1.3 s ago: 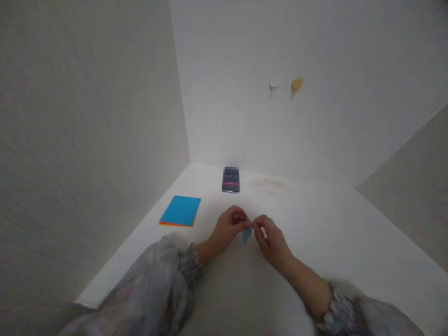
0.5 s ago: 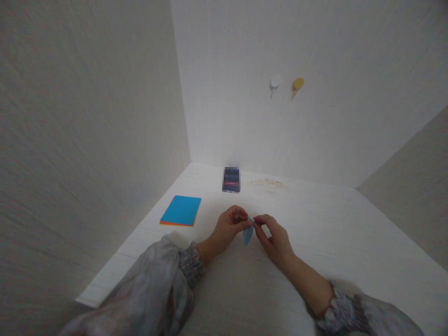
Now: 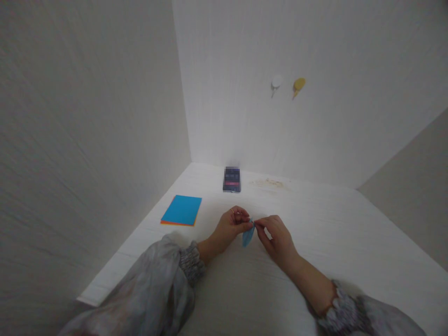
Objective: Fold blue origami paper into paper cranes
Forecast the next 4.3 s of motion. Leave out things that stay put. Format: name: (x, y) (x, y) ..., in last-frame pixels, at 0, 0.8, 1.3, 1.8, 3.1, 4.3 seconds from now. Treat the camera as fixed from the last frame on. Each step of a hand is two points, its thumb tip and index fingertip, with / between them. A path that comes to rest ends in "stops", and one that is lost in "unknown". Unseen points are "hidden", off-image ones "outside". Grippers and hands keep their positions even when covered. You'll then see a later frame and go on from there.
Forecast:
left hand: (255, 226)/(247, 217) (257, 229)/(248, 219) (255, 226)/(247, 218) (255, 225)/(246, 216) (254, 223)/(246, 217) (252, 222)/(238, 214)

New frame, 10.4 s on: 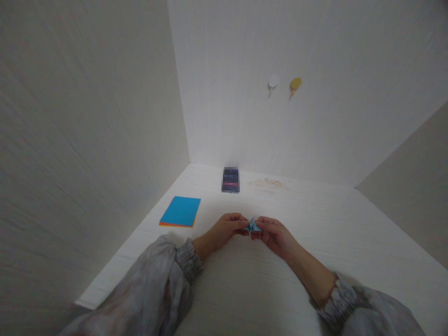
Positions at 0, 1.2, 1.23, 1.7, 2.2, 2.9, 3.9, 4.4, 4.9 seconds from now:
left hand: (250, 223)/(247, 225) (249, 224)/(245, 224) (249, 224)/(244, 224) (249, 224)/(244, 225) (249, 218)/(245, 220) (245, 210)/(253, 226) (252, 221)/(250, 225) stops
right hand: (257, 224)/(258, 227) (258, 223)/(256, 225) (258, 223)/(256, 226) (260, 224)/(260, 229) (261, 215)/(256, 213) (256, 219)/(255, 218) (256, 215)/(255, 222) (254, 216)/(256, 225) (254, 215)/(259, 226)

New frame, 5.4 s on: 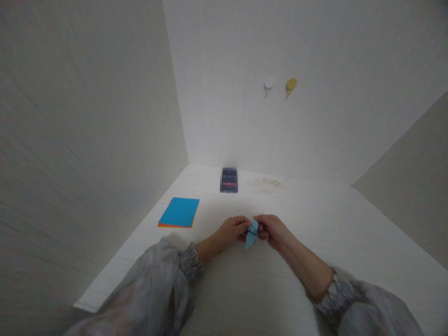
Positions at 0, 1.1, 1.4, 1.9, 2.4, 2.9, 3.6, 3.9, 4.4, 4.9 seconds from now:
light blue paper crane: (251, 232) (251, 231) (250, 230) (251, 230) (250, 230) (243, 217) (250, 216) (249, 218) stops
left hand: (254, 223)/(252, 228) (252, 221)/(250, 225) (253, 221)/(251, 225) (253, 221)/(251, 226) (253, 221)/(251, 226) (243, 211)/(243, 215) (249, 220)/(247, 218) (251, 223)/(250, 217) (249, 221)/(251, 217) (250, 223)/(254, 220)
right hand: (254, 217)/(261, 227) (255, 220)/(248, 220) (254, 221)/(249, 222) (255, 219)/(250, 221) (255, 218)/(249, 219) (248, 222)/(249, 231) (251, 222)/(251, 228) (251, 224)/(253, 229) (252, 223)/(255, 229) (254, 224)/(256, 231)

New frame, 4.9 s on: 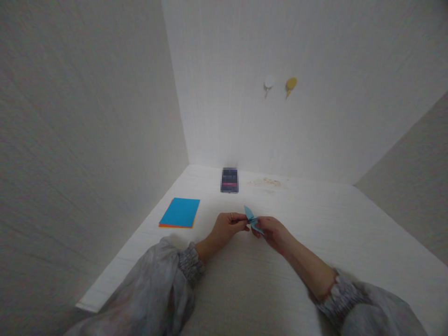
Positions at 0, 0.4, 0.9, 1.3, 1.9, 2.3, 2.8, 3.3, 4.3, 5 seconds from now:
right hand: (255, 224)/(257, 231) (253, 227)/(256, 231) (251, 227)/(251, 227) (251, 228)/(251, 229) (253, 219)/(249, 225) (252, 220)/(250, 223) (252, 224)/(249, 223) (250, 228)/(248, 226) (255, 223)/(255, 220) (255, 221)/(257, 226)

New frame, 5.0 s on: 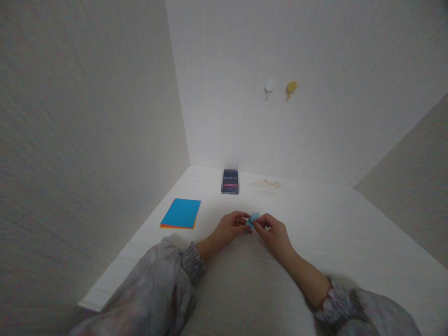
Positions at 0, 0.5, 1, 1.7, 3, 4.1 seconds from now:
light blue paper crane: (252, 220) (251, 221) (251, 222) (254, 223) (256, 222) (306, 214)
left hand: (254, 228)/(250, 218) (252, 227)/(249, 218) (250, 227)/(248, 217) (249, 220)/(247, 212) (248, 222)/(245, 212) (254, 222)/(251, 219)
right hand: (255, 222)/(257, 227) (255, 223)/(254, 225) (254, 224)/(254, 228) (257, 224)/(258, 230) (259, 222)/(261, 230) (316, 213)/(315, 220)

